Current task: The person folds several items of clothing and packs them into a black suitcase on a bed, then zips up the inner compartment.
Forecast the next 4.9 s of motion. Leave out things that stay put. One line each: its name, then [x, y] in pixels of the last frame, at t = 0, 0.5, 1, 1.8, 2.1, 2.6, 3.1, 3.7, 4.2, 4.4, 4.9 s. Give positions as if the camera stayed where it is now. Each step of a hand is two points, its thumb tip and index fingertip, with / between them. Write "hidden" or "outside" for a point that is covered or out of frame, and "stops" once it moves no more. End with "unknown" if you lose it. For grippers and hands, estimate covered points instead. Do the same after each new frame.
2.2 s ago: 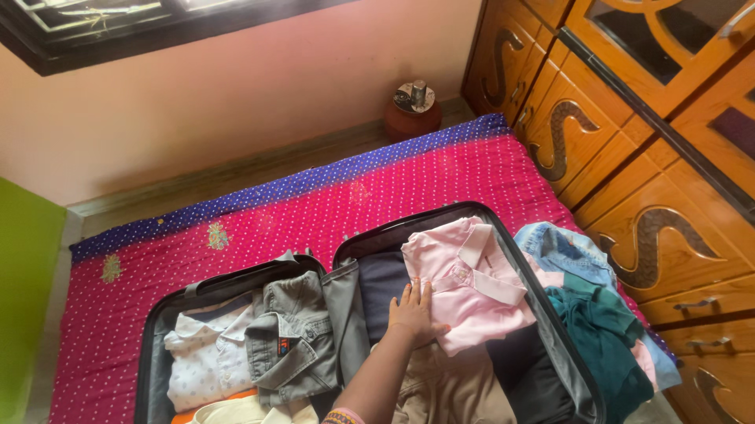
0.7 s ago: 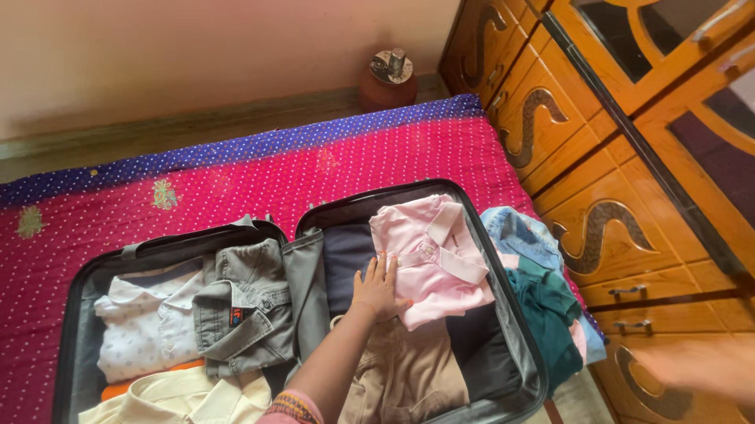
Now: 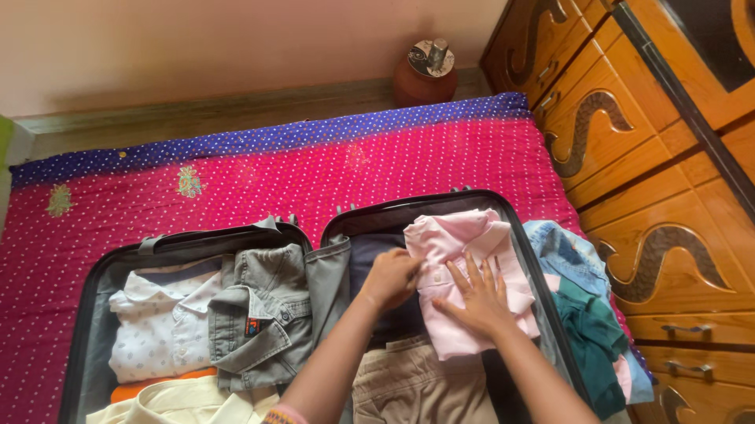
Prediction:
pink polo shirt: [468, 279] [471, 271] [472, 265] [465, 272] [470, 264] [467, 256] [471, 258] [470, 267] [463, 271] stops
cream collared shirt: [183, 404] [183, 404] [183, 404] [183, 404] [183, 404] [183, 404] [183, 404] [183, 404] [183, 404] [183, 404] outside
black suitcase: [330, 336] [330, 336] [322, 320] [320, 317] [320, 317] [322, 323] [329, 325] [334, 354] stops
left hand: [421, 274]/[421, 261] [414, 215]/[426, 203] [423, 207]/[422, 210] [420, 201]/[421, 201] [417, 209]/[418, 209] [416, 216]/[419, 217] [425, 215]/[426, 216] [442, 311]/[442, 275] [400, 390]/[403, 355] [363, 411]/[375, 386] outside
right hand: [435, 304]/[448, 262] [432, 308]/[450, 264] [432, 302]/[446, 258] [431, 259]/[442, 222] [445, 247]/[458, 217] [437, 325]/[436, 271] [423, 309]/[429, 259] [445, 319]/[444, 273] [412, 337]/[416, 304] [381, 354]/[381, 322] outside/[259, 414]

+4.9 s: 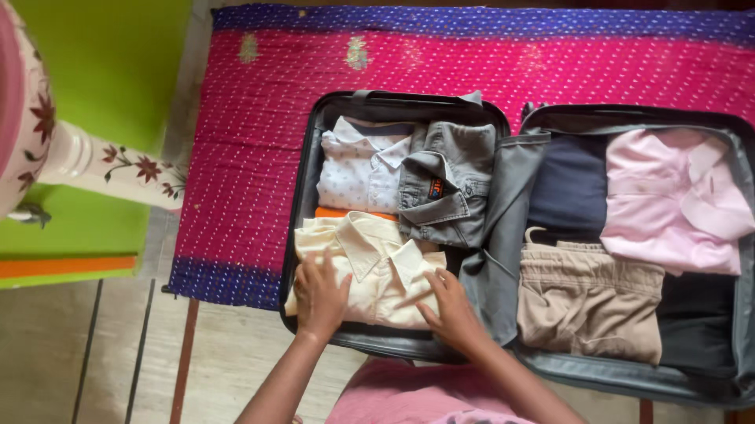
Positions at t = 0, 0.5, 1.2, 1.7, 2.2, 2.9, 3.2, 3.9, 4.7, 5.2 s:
cream collared shirt: [369, 271] [383, 274] [388, 277] [380, 290] [505, 272] [666, 283] [643, 281] [645, 280] [629, 273] [674, 266]
left hand: [353, 277]/[330, 253] [344, 289]/[317, 264] [354, 295]/[350, 294] [335, 301]/[336, 289] [446, 288]/[454, 253] [667, 239]/[666, 206] [657, 218]/[651, 185] [668, 264]/[671, 218] [663, 267]/[662, 220] [527, 261]/[541, 229]
right hand: [419, 304]/[427, 271] [428, 305]/[460, 271] [431, 290]/[429, 290] [445, 306]/[436, 293] [592, 310]/[583, 284] [680, 337]/[714, 335] [667, 342]/[679, 347] [657, 317]/[722, 283] [618, 307]/[672, 268] [618, 287]/[657, 251]

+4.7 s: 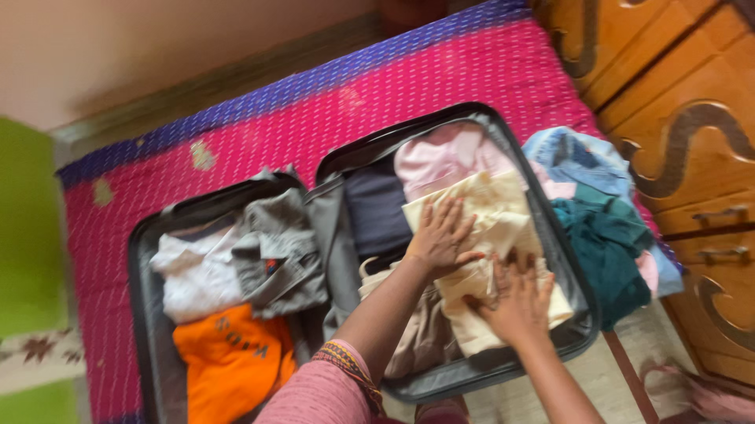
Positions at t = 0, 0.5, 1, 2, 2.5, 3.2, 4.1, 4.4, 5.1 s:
grey denim shirt: [281, 253] [281, 253] [292, 235] [232, 263] [346, 297] [403, 247] [397, 244] [398, 247] [400, 252]
left hand: [483, 256]/[473, 214] [370, 292]/[368, 261] [308, 285]/[305, 293] [226, 270]/[216, 256] [302, 262]/[310, 240] [396, 198]/[396, 170] [401, 302]/[397, 219] [399, 303]/[397, 222] [364, 299]/[335, 270]
right hand: [467, 303]/[496, 252] [448, 289]/[459, 249] [349, 319]/[352, 280] [347, 308]/[374, 265] [409, 320]/[410, 299] [434, 293]/[426, 305] [398, 276]/[411, 226] [400, 287]/[414, 230] [396, 292]/[420, 238]

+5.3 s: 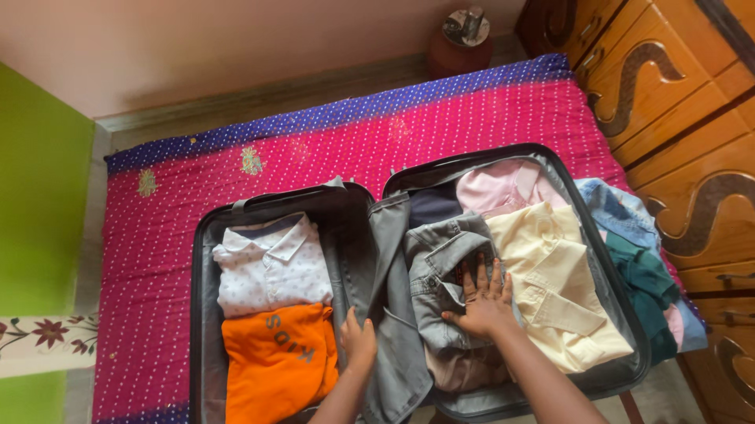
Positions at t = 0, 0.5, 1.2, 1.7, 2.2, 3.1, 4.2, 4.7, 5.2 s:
grey suitcase divider flap: [393, 306] [393, 314] [383, 306] [447, 305] [486, 298] [510, 288] [513, 284] [499, 310] [505, 325]
left hand: [371, 315]/[351, 305] [386, 312]/[384, 310] [387, 299]/[357, 272] [506, 294]/[492, 254] [477, 312]/[496, 302] [483, 365]/[476, 299] [435, 381]/[450, 322] [431, 377]/[452, 325] [431, 372]/[448, 323]
right hand: [442, 315]/[467, 262] [439, 314]/[462, 263] [422, 326]/[441, 278] [424, 335]/[466, 304] [520, 309]/[517, 306] [504, 310]/[567, 295] [583, 312]/[600, 309] [498, 384]/[504, 374] [448, 387]/[456, 380]

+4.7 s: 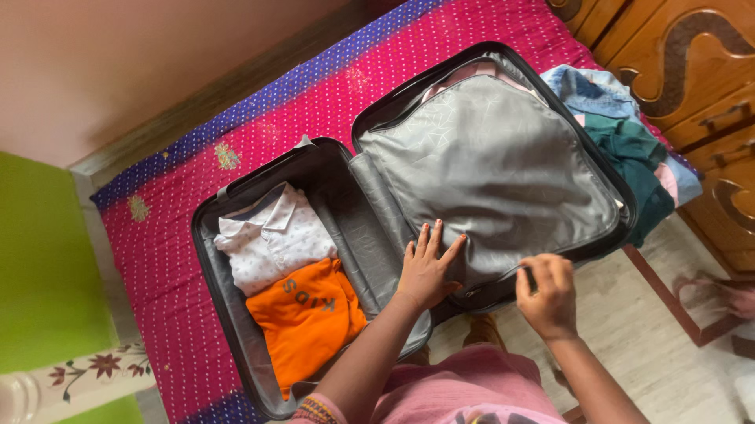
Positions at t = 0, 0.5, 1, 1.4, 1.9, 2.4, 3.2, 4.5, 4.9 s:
grey suitcase divider flap: [486, 177] [486, 175] [488, 177] [489, 176] [490, 180] [488, 181] [489, 186] [475, 189] [480, 185]
black suitcase: [389, 224] [390, 226] [404, 233] [407, 235] [406, 240] [407, 241] [414, 238] [403, 236] [417, 231]
left hand: [459, 289]/[464, 235] [458, 286]/[461, 235] [462, 292]/[462, 250] [458, 286]/[465, 249] [452, 294]/[483, 258] [457, 295]/[486, 270] [454, 299]/[481, 273] [453, 315]/[479, 281] [458, 313]/[481, 282]
right hand: [520, 272]/[523, 261] [478, 294]/[484, 286] [481, 292]/[482, 293] [485, 293]/[488, 295] [504, 281]/[504, 277] [550, 252]/[551, 253] [599, 224]/[600, 220] [613, 204]/[615, 204] [602, 178]/[607, 176]

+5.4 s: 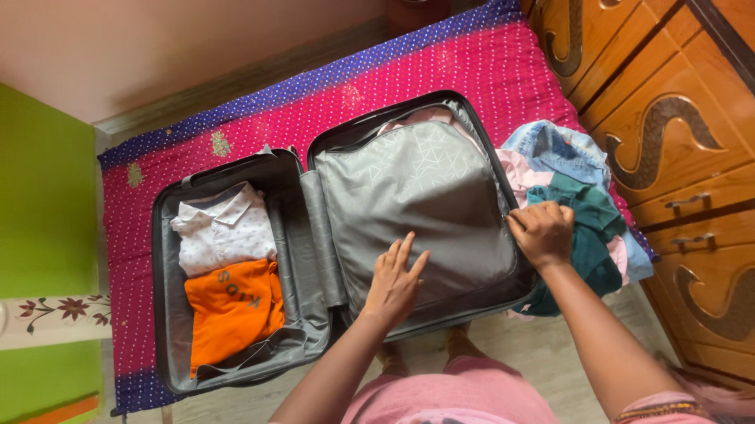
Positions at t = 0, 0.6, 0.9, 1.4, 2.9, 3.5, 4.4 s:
grey suitcase divider flap: [413, 214] [411, 216] [411, 213] [413, 213] [426, 200] stops
left hand: [422, 282]/[428, 252] [440, 303]/[451, 253] [440, 303]/[451, 254] [442, 303]/[453, 256] [450, 259]/[437, 208] [450, 259]/[438, 208] [447, 264]/[436, 213]
right hand: [509, 217]/[514, 216] [499, 202]/[505, 199] [490, 180]/[497, 179] [479, 140]/[486, 139] [445, 86]/[447, 81] [399, 106]/[404, 107] [320, 142]/[325, 141]

